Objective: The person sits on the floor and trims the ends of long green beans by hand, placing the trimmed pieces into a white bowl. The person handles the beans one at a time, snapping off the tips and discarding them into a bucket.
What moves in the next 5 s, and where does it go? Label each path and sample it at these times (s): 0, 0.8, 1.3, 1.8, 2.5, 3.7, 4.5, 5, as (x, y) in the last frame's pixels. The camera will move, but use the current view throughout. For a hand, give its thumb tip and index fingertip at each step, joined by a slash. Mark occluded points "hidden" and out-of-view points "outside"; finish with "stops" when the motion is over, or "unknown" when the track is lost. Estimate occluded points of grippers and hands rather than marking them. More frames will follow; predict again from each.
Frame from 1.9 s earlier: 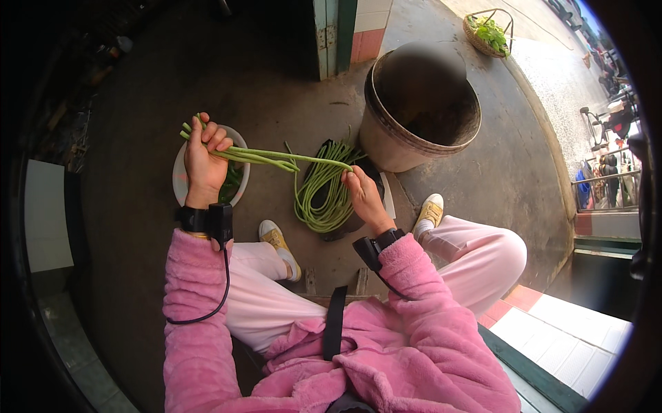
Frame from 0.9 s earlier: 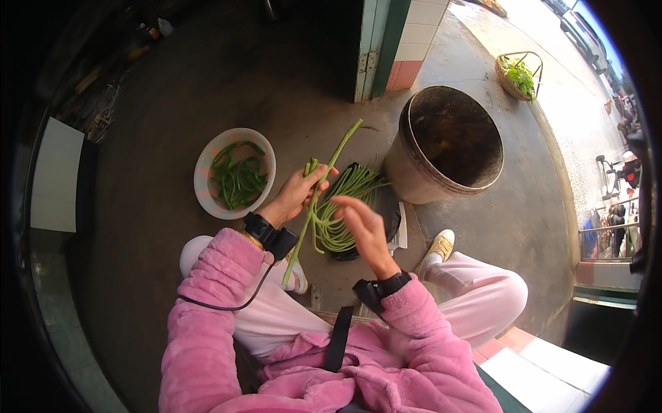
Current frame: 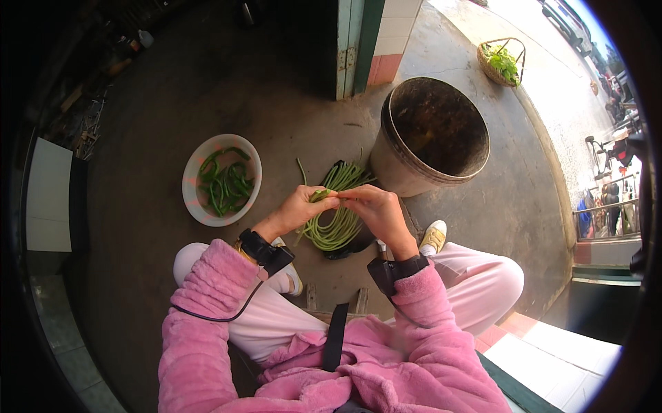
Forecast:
small bunch of long green beans: (313, 202) (224, 158) (183, 142) (227, 171) (232, 174) hidden hidden hidden
single long green bean: hidden hidden hidden hidden (310, 212) (303, 176) (320, 221) (317, 184)
left hand: (337, 197)/(341, 202) (214, 112)/(232, 111) (189, 133)/(194, 136) (240, 159)/(240, 162) (232, 142)/(237, 142) (267, 106)/(282, 105) (326, 186)/(337, 197) (328, 164)/(338, 168)
right hand: (348, 204)/(344, 193) (450, 127)/(455, 118) (332, 201)/(331, 197) (318, 235)/(324, 232) (318, 233)/(319, 230) (335, 221)/(320, 226) (396, 187)/(385, 194) (354, 200)/(346, 192)

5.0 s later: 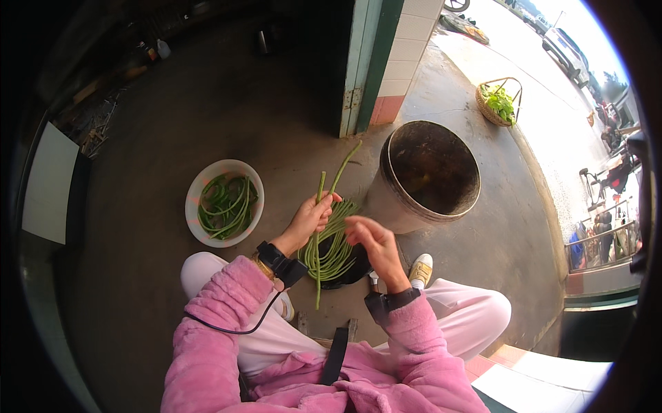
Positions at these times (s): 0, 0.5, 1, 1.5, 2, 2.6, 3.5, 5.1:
single long green bean: (319, 215) (336, 229) (333, 231) (315, 219) (305, 201) (304, 204) (288, 204) hidden
bunch of a few long green beans: hidden hidden hidden hidden hidden hidden (328, 239) (318, 198)
left hand: (330, 197)/(339, 202) (347, 224)/(358, 220) (341, 218)/(349, 221) (321, 194)/(333, 195) (312, 186)/(320, 179) (314, 188)/(325, 189) (301, 196)/(310, 201) (311, 172)/(319, 176)
right hand: (352, 231)/(344, 223) (377, 211)/(373, 212) (354, 222)/(352, 214) (433, 183)/(440, 173) (361, 225)/(363, 220) (354, 218)/(355, 216) (331, 229)/(332, 234) (345, 242)/(347, 237)

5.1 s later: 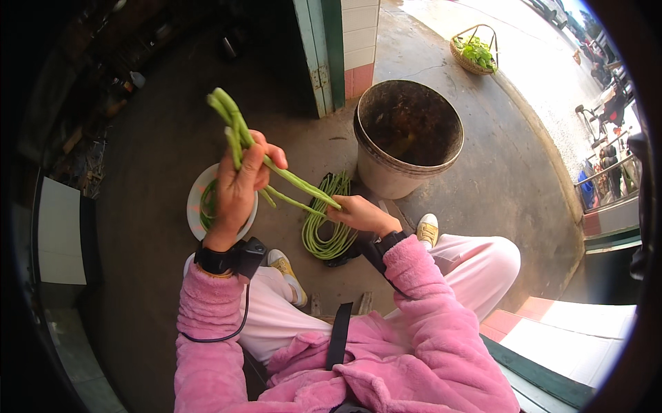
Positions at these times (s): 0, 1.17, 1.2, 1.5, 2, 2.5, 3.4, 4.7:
bunch of a few long green beans: (284, 173) (249, 172) (251, 173) (211, 183) (299, 223) (284, 190) (303, 195) (295, 202)
left hand: (256, 147)/(265, 149) (201, 150)/(213, 153) (203, 151)/(215, 156) (168, 156)/(177, 160) (304, 194)/(319, 203) (271, 160)/(283, 155) (312, 193)/(320, 192) (315, 204)/(316, 201)
right hand: (330, 214)/(332, 209) (334, 185)/(332, 195) (337, 181)/(335, 190) (354, 184)/(351, 189) (299, 225)/(295, 225) (291, 260)/(286, 258) (341, 172)/(341, 156) (328, 201)/(324, 195)

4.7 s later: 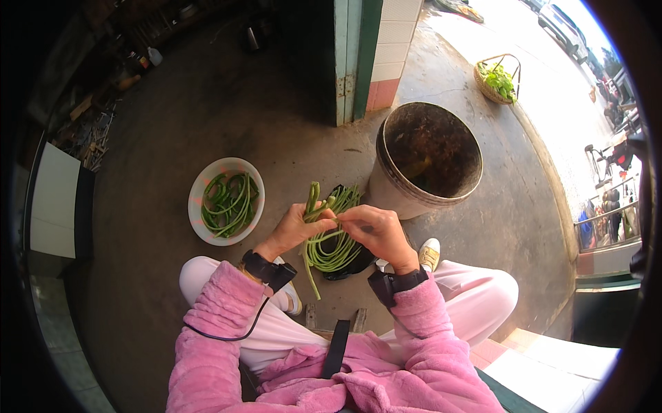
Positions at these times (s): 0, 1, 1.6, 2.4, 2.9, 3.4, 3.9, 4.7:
bunch of a few long green beans: (312, 219) (330, 212) (273, 203) (241, 191) (243, 201) (243, 197) (242, 197) (235, 205)
left hand: (333, 223)/(334, 220) (334, 214)/(338, 203) (266, 155)/(272, 167) (246, 185)/(233, 179) (229, 238)/(232, 217) (239, 217)/(235, 202) (248, 211)/(242, 195) (212, 223)/(199, 225)
right hand: (348, 223)/(344, 216) (354, 202)/(348, 202) (422, 169)/(422, 162) (352, 234)/(349, 235) (332, 232)/(346, 225) (339, 224)/(346, 225) stops

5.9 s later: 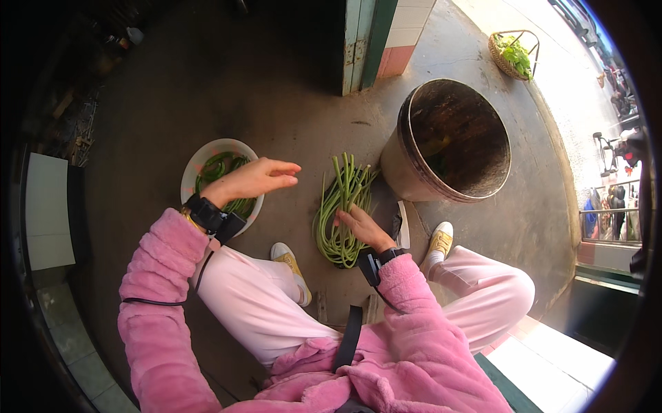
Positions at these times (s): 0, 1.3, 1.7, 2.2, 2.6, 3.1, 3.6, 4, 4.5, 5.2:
thick bunch of long green beans: (344, 201) (376, 168) (366, 195) (370, 209) (368, 209) (353, 199) (360, 207) (360, 213) (361, 211) (371, 221)
left hand: (291, 182)/(294, 170) (447, 153)/(451, 158) (395, 169)/(385, 165) (372, 204)/(366, 196) (364, 210)/(357, 204) (355, 209)/(351, 196) (356, 210)/(350, 205) (362, 214)/(358, 204) (371, 221)/(367, 220) (374, 225)/(370, 227)
right hand: (340, 212)/(337, 214) (362, 244)/(358, 223) (425, 200)/(417, 175) (439, 214)/(432, 199) (422, 206)/(417, 191) (448, 190)/(438, 180) (430, 208)/(429, 193) (432, 210)/(432, 199) (485, 158)/(482, 143) (447, 195)/(446, 187)

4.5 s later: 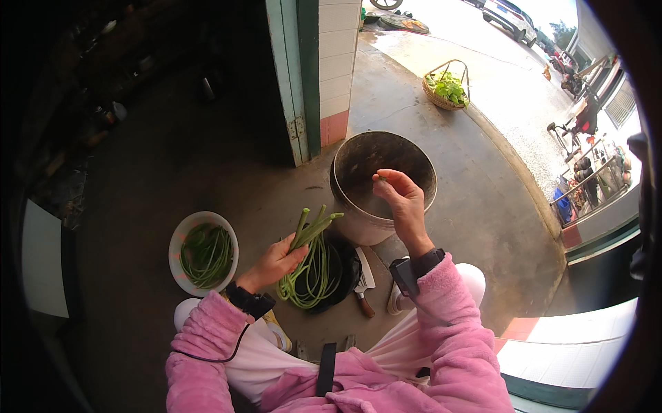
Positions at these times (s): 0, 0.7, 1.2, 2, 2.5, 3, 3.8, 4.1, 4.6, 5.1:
thick bunch of long green beans: (298, 244) (302, 246) (303, 245) (300, 240) (272, 232) (261, 232) (283, 236) (257, 253) (294, 259) (276, 262)
left hand: (306, 250)/(305, 251) (308, 252)/(308, 255) (310, 253)/(311, 254) (309, 244)/(312, 248) (263, 210)/(276, 220) (230, 190)/(242, 202) (259, 223)/(263, 239) (230, 207)/(238, 198) (297, 241)/(317, 239) (264, 220)/(267, 233)
right hand: (381, 181)/(378, 171) (351, 215)/(349, 209) (341, 230)/(332, 229) (385, 178)/(382, 169) (309, 256)/(315, 276) (305, 270)/(292, 278) (320, 227)/(318, 234) (344, 212)/(337, 216) (318, 184)/(309, 187) (325, 230)/(318, 236)

